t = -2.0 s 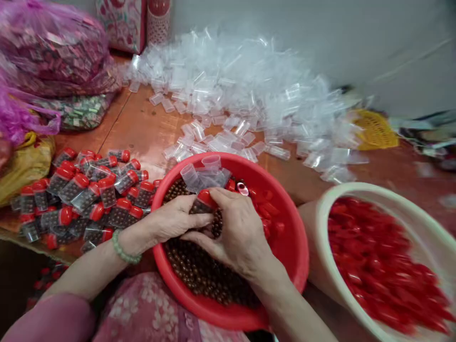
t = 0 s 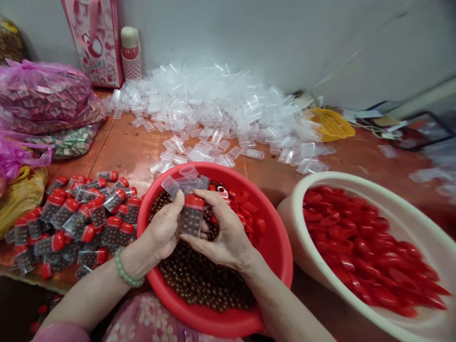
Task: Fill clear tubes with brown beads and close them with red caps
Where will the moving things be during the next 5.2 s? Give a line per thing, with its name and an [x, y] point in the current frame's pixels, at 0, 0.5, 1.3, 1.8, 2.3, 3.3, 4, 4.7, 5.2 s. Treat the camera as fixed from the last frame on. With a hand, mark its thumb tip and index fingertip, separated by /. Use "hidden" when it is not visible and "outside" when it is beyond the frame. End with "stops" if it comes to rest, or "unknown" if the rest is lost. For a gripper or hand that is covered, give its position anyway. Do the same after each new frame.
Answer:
bead-filled clear tube with red cap: [192, 216] [185, 220] [190, 213] [196, 218] [115, 200] [119, 201] stops
clear plastic tube: hidden hidden hidden hidden hidden [200, 205] [182, 238] [184, 232] [191, 236]
left hand: [186, 187]/[206, 213] [181, 182]/[211, 208] [202, 211]/[210, 213] [202, 219]/[205, 225] [120, 205]/[119, 190] [178, 216]/[181, 211] [175, 235]/[176, 239] [186, 233]/[194, 226] [193, 240]/[197, 236]
right hand: [184, 231]/[193, 193] [183, 232]/[185, 198] [182, 228]/[191, 192] [185, 229]/[191, 198] [227, 207]/[220, 205] [195, 216]/[199, 204] [182, 251]/[192, 254] [188, 237]/[189, 247] [238, 231]/[231, 231]

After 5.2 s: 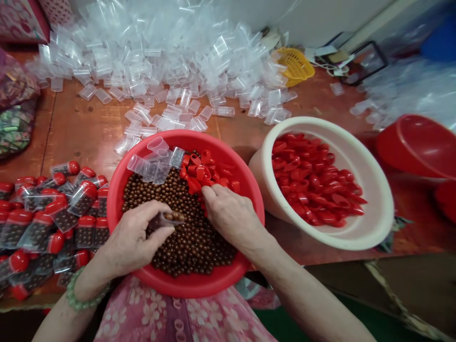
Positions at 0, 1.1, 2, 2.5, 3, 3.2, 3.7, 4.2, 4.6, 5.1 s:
clear plastic tube: [167, 221] [159, 216] [152, 213] [145, 206] [147, 203] [149, 205] [143, 204] [146, 202] [148, 203] [151, 204]
red plastic cap: hidden [199, 286] [190, 200] [184, 200] [171, 199] [165, 199] [165, 214] [160, 210] [162, 184] [153, 183]
left hand: [168, 225]/[173, 220] [167, 224]/[170, 219] [173, 223]/[167, 212] [164, 210]/[157, 201] [164, 210]/[156, 201] [165, 213]/[157, 203] [161, 210]/[158, 195] [160, 209]/[158, 195] [164, 212]/[161, 205] [167, 212]/[164, 206]
right hand: [213, 199]/[207, 201] [199, 299]/[188, 291] [188, 203]/[190, 189] [178, 207]/[189, 194] unknown

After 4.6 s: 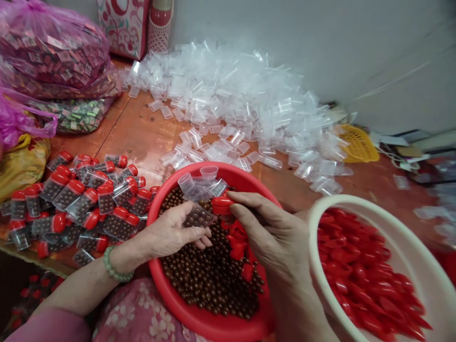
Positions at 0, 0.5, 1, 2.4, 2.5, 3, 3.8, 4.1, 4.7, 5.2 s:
clear plastic tube: [199, 217] [201, 219] [201, 214] [198, 217] [197, 218] [197, 217] [191, 234] [191, 238] [148, 227] [116, 218]
red plastic cap: [222, 205] [212, 201] [235, 208] [208, 208] [207, 208] [205, 206] [197, 219] [196, 224] [153, 214] [124, 208]
left hand: [223, 233]/[209, 224] [223, 234]/[210, 225] [219, 227]/[208, 224] [207, 226]/[210, 222] [207, 225]/[207, 225] [214, 222]/[211, 222] [197, 206]/[200, 224] [192, 209]/[202, 226] [132, 201]/[127, 190] [190, 208]/[193, 205]
right hand: [234, 208]/[229, 197] [223, 202]/[218, 192] [243, 215]/[240, 203] [209, 212]/[213, 208] [209, 212]/[212, 209] [186, 236]/[205, 203] [182, 239]/[189, 216] [180, 241]/[185, 220] [242, 213]/[237, 204] [198, 198]/[207, 185]

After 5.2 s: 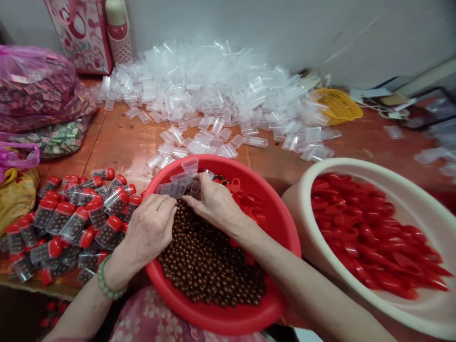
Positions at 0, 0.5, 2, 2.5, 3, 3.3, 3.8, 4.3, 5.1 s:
clear plastic tube: [194, 188] [184, 221] [188, 221] [193, 221] [186, 212] [189, 220] [187, 217] [193, 225] [183, 206]
red plastic cap: hidden hidden hidden hidden hidden hidden [219, 215] [208, 205] [209, 214]
left hand: [175, 209]/[179, 205] [173, 211]/[178, 212] [191, 229]/[194, 211] [195, 227]/[200, 221] [195, 223]/[195, 215] [197, 226]/[198, 218] [197, 227]/[197, 220] [197, 236]/[201, 229] [193, 223]/[196, 204]
right hand: [186, 197]/[193, 182] [187, 231]/[178, 220] [195, 244]/[193, 232] [235, 201]/[228, 197] [217, 219]/[213, 207] [216, 212]/[211, 202] [221, 220]/[214, 208] [212, 212]/[205, 200] [206, 215]/[210, 211]

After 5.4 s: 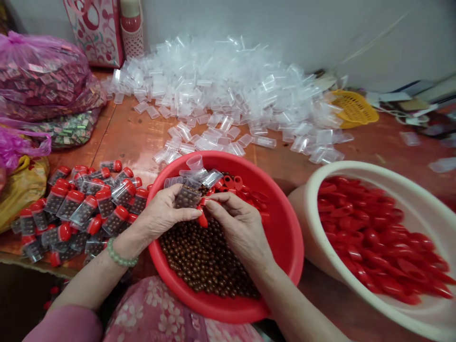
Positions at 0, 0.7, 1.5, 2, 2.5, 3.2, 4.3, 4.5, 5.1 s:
red plastic cap: [207, 202] [205, 212] [217, 200] [201, 186] [214, 191] [213, 192] [216, 189] [209, 190] [216, 201]
left hand: [207, 215]/[202, 194] [207, 211]/[201, 197] [201, 219]/[203, 201] [205, 214]/[207, 207] [205, 207]/[201, 204] [206, 207]/[202, 208] [200, 210]/[203, 208] stops
right hand: [207, 201]/[205, 202] [200, 215]/[193, 202] [215, 204]/[213, 195] [200, 189]/[196, 181] [213, 192]/[209, 183] [214, 196]/[208, 188] [219, 195]/[212, 191] [210, 194]/[203, 187] [216, 202]/[208, 202]

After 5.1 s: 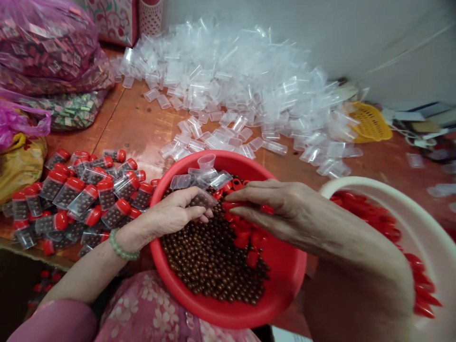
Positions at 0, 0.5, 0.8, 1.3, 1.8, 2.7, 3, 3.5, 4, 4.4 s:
clear plastic tube: [203, 200] [202, 202] [201, 201] [200, 201] [198, 202] [235, 202] hidden hidden hidden hidden
red plastic cap: [230, 205] [212, 190] [208, 191] [206, 191] [204, 191] [257, 190] hidden hidden hidden hidden
clear plastic tube: hidden hidden hidden [179, 183] [179, 183] [179, 183] [179, 183] [181, 183] [198, 197] [213, 209]
left hand: [208, 213]/[216, 208] [217, 215]/[219, 203] [220, 209]/[217, 203] [217, 209]/[219, 204] [213, 205]/[209, 206] [193, 199]/[191, 183] [149, 197]/[143, 166] [165, 184]/[175, 174] [183, 183]/[183, 177] [198, 209]/[204, 201]
right hand: [231, 206]/[220, 204] [211, 194]/[211, 183] [196, 211]/[210, 179] [188, 211]/[210, 179] [187, 208]/[206, 179] [218, 204]/[269, 162] [144, 228]/[140, 204] [179, 189]/[179, 177] [188, 185]/[188, 180] [206, 217]/[208, 205]

